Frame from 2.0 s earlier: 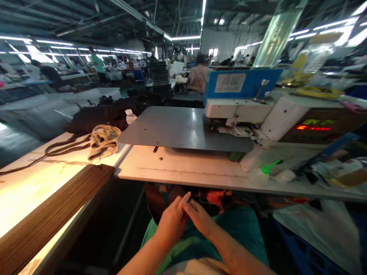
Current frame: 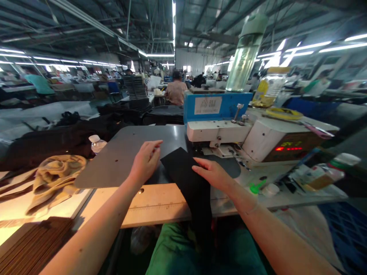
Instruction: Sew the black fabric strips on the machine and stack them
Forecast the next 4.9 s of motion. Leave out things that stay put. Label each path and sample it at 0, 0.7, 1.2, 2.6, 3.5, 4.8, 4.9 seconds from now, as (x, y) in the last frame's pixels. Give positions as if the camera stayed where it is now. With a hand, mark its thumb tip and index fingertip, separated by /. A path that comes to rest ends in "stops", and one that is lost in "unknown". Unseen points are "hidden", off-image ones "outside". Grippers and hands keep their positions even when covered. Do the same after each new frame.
black fabric strip: (196, 195) (191, 189) (202, 195) (206, 194) (205, 194) (204, 185) (203, 182)
left hand: (160, 150)/(163, 143) (179, 168)/(182, 158) (190, 169)/(192, 159) (194, 164)/(195, 156) (194, 164)/(194, 157) stops
right hand: (193, 168)/(185, 161) (189, 165)/(186, 160) (198, 165)/(195, 164) (199, 155)/(195, 151) stops

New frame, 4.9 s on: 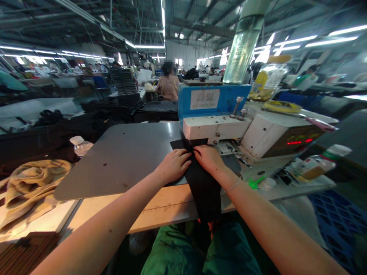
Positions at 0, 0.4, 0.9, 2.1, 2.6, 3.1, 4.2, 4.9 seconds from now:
black fabric strip: (202, 182) (200, 176) (197, 171) (195, 164) (193, 157) (183, 145) (170, 139) (174, 154)
right hand: (195, 151)/(193, 149) (195, 151)/(193, 149) (196, 151)/(193, 149) (196, 151)/(193, 151) (196, 151)/(193, 150) (196, 151)/(195, 153) (216, 173)/(218, 181) (202, 197)/(195, 201)

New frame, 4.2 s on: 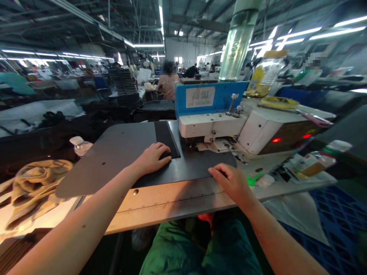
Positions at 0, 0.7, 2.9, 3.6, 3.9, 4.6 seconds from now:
black fabric strip: (166, 137) (168, 153) (163, 204) stops
black fabric strip: hidden hidden hidden outside (89, 270) (216, 202)
left hand: (169, 158)/(170, 154) (171, 183)/(172, 180) (96, 229)/(105, 213) outside (78, 269)/(79, 253) (188, 197)/(199, 178)
right hand: (210, 170)/(213, 178) (197, 194)/(191, 198) (215, 205)/(208, 195) (207, 207)/(202, 198) (153, 272)/(143, 238) (205, 153)/(198, 148)

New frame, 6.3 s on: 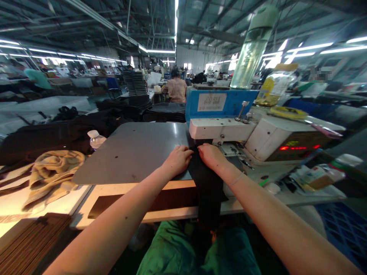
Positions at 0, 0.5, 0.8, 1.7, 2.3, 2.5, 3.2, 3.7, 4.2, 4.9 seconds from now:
black fabric strip: (209, 192) (209, 190) (207, 184) (202, 176) (200, 171) (200, 169) (198, 164) (197, 161) (194, 153) (183, 137)

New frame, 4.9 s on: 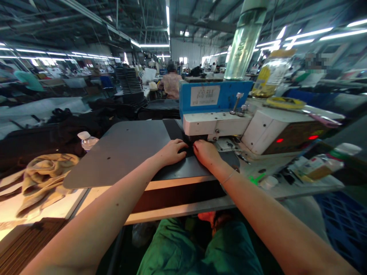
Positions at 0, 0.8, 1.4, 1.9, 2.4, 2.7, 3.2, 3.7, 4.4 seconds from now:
black fabric strip: (177, 134) (168, 131) (177, 190) (117, 231) (179, 208) (198, 217) (200, 246) (203, 253) (205, 252)
left hand: (185, 152)/(189, 148) (167, 144)/(174, 141) unknown
right hand: (195, 145)/(195, 148) (202, 155)/(196, 153) (186, 233)/(170, 228) (234, 225)/(233, 228) (231, 204)/(226, 200) (217, 218)/(206, 205) (200, 224)/(191, 215) (202, 225)/(191, 217) (202, 218)/(195, 218)

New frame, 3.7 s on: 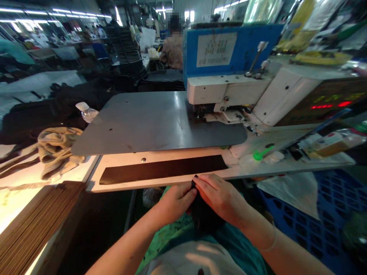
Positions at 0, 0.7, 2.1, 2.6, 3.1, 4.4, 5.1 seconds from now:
black fabric strip: (202, 211) (204, 210) (180, 163) (177, 166) (172, 169) stops
black fabric strip: hidden hidden hidden hidden outside (206, 165) (207, 164)
left hand: (197, 191)/(198, 199) (196, 196)/(197, 202) (71, 180)/(73, 180) (78, 180)/(81, 174) (20, 213)/(21, 220) (191, 135)/(192, 128) (192, 132)/(192, 126)

